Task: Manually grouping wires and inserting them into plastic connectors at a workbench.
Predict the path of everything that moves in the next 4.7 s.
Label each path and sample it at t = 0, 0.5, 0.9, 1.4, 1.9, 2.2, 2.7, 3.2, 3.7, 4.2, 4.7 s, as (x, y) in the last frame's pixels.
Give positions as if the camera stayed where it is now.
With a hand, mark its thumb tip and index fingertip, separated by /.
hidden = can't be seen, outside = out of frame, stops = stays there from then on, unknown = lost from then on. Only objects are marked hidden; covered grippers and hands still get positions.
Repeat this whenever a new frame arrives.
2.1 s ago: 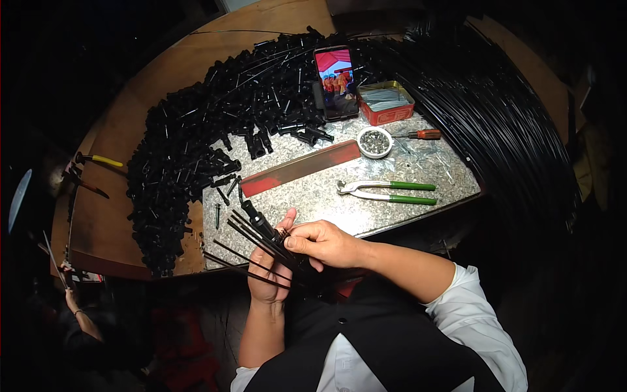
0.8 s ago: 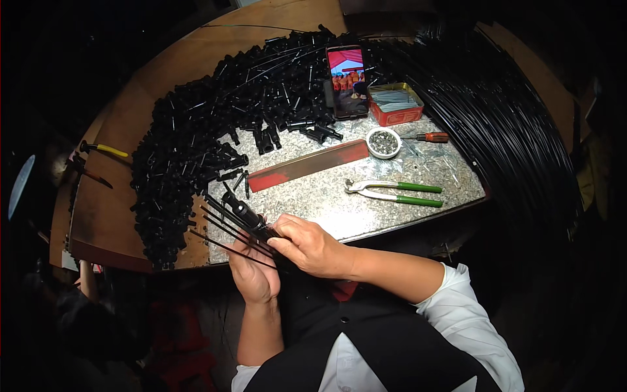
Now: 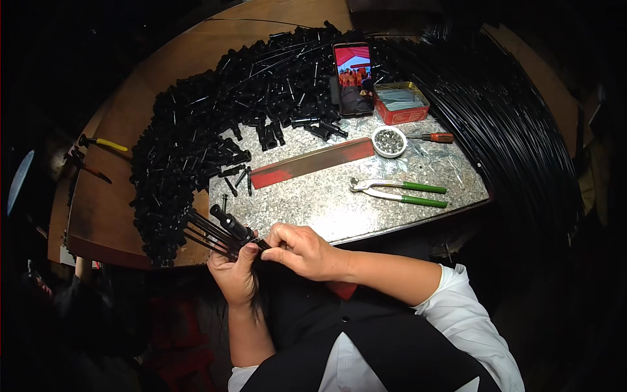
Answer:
bundle of black rods with plastic connector: (239, 233) (242, 228) (232, 228) (227, 237) (225, 245) (230, 246) (227, 254) (240, 253) (246, 256) (251, 257) (260, 262)
green-handled pincers: (397, 191) (397, 191) (397, 191) (397, 191) (397, 191) (397, 191) (395, 189) (384, 178) (336, 223) (325, 229) (336, 279)
left hand: (254, 241)/(240, 229) (254, 238)/(247, 222) (258, 231)/(235, 218) (252, 238)/(239, 231) (254, 246)/(241, 242) (260, 246)/(247, 240) (261, 250)/(254, 246) (273, 250)/(266, 252) (288, 266)/(267, 248) (283, 275)/(265, 236) (296, 290)/(290, 246)
right hand: (268, 256)/(280, 249) (267, 249)/(279, 248) (258, 242)/(273, 243) (261, 246)/(271, 248) (258, 254)/(270, 253) (263, 256)/(273, 253) (395, 200)/(405, 187) (393, 195)/(404, 189) (355, 222)/(361, 213) (345, 228)/(344, 216) (352, 295)/(349, 283)

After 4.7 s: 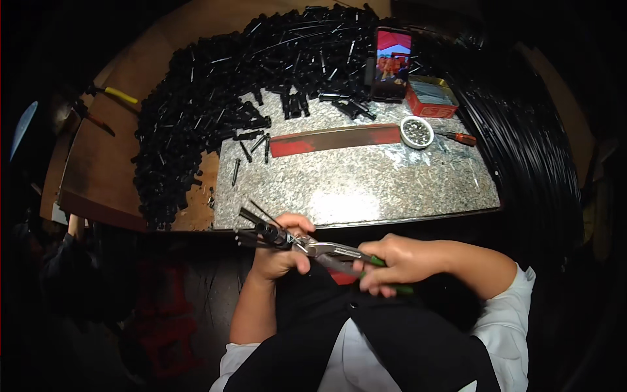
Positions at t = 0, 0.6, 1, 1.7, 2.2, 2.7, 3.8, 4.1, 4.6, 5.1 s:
bundle of black rods with plastic connector: (272, 235) (265, 240) (259, 230) (253, 224) (269, 229) (282, 233) (280, 230) (276, 227) (290, 232) (286, 229)
green-handled pincers: (351, 263) (358, 267) (351, 239) (407, 185) (409, 193) (361, 232) (359, 242) (359, 236) (366, 237) (361, 237)
left hand: (309, 270)/(306, 222) (297, 271)/(296, 234) (283, 259)/(289, 218) (293, 248)/(280, 206) (310, 252)/(291, 212) (321, 257)/(297, 232) (317, 261)/(298, 216) (309, 260)/(296, 216) (329, 267)/(302, 227) (330, 254)/(299, 223)
right hand: (365, 281)/(363, 269) (365, 280)/(364, 282) (375, 249)/(376, 232) (418, 252)/(414, 245) (415, 240)/(422, 235) (386, 240)/(380, 218) (368, 259)/(365, 242) (377, 246)/(372, 228) (387, 237)/(383, 216) (381, 244)/(376, 222)

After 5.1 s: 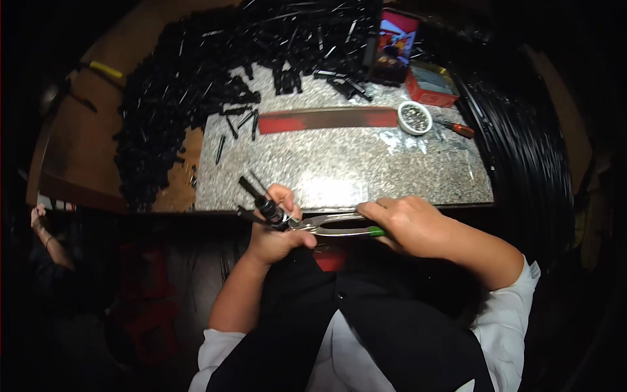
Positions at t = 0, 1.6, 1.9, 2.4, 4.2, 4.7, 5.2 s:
bundle of black rods with plastic connector: (272, 213) (240, 205) stops
green-handled pincers: (353, 224) (378, 177) stops
left hand: (319, 241)/(287, 206) (272, 192)/(260, 201) stops
right hand: (374, 233)/(369, 209) (372, 41)/(418, 44) (370, 39)/(415, 42) (372, 44)/(417, 46) (373, 50)/(416, 47) (374, 49)/(415, 46) (380, 62)/(415, 51)

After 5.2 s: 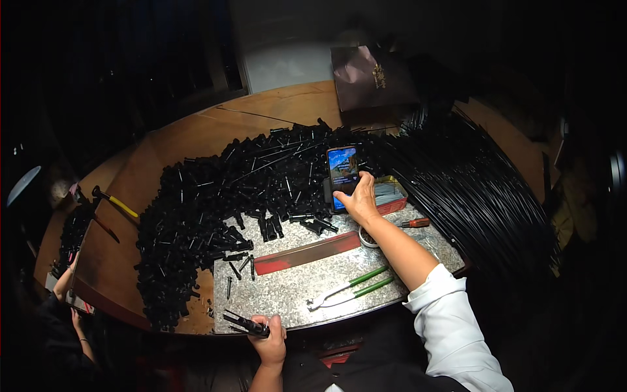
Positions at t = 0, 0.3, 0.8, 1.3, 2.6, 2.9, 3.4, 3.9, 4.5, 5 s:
right hand: (337, 192)/(362, 172) (345, 197)/(363, 174) (360, 175)/(364, 178) (350, 195)/(368, 171) (343, 209)/(367, 168) (343, 209)/(366, 168) (342, 207)/(367, 168) (344, 208)/(365, 169) (338, 205)/(367, 169) (339, 205)/(369, 169)

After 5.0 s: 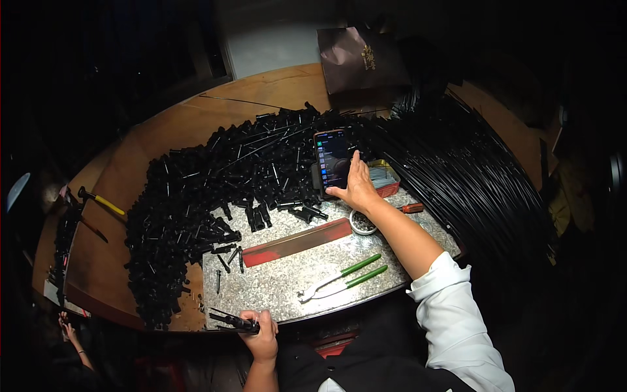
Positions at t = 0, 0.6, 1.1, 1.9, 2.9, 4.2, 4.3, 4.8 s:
right hand: (329, 191)/(359, 153) (335, 194)/(356, 153) (335, 194)/(357, 153) (333, 171)/(352, 152) (345, 172)/(354, 161) (352, 197)/(368, 168) (350, 214)/(361, 185) (352, 290)/(355, 276)

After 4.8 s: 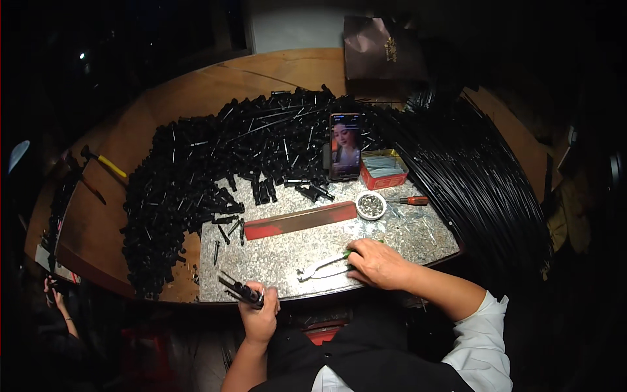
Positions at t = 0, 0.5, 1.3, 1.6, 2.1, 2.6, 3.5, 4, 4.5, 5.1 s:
bundle of black rods with plastic connector: (247, 294) (246, 293) (244, 298) (251, 294) (251, 296) (262, 301) (259, 300) (267, 295) (276, 295) (267, 291)
green-handled pincers: (342, 266) (336, 257) (321, 267) (321, 275) (323, 280) (334, 307) (331, 320) (336, 313) (340, 301) (344, 302)
left hand: (273, 288)/(265, 294) (274, 290)/(264, 296) (267, 316)/(262, 298) (277, 310)/(264, 289) (281, 307)/(265, 290) (289, 323)/(285, 294) (285, 325)/(284, 298) (296, 323)/(293, 298) (301, 323)/(296, 293) (295, 315)/(290, 288)
right hand: (352, 274)/(356, 260) (350, 271)/(359, 263) (335, 264)/(333, 253) (332, 270)/(335, 264) (340, 275)/(341, 273) (346, 311)/(347, 301) (348, 338)/(349, 316) (355, 332)/(351, 312) (365, 309)/(337, 292) (343, 314)/(348, 303)

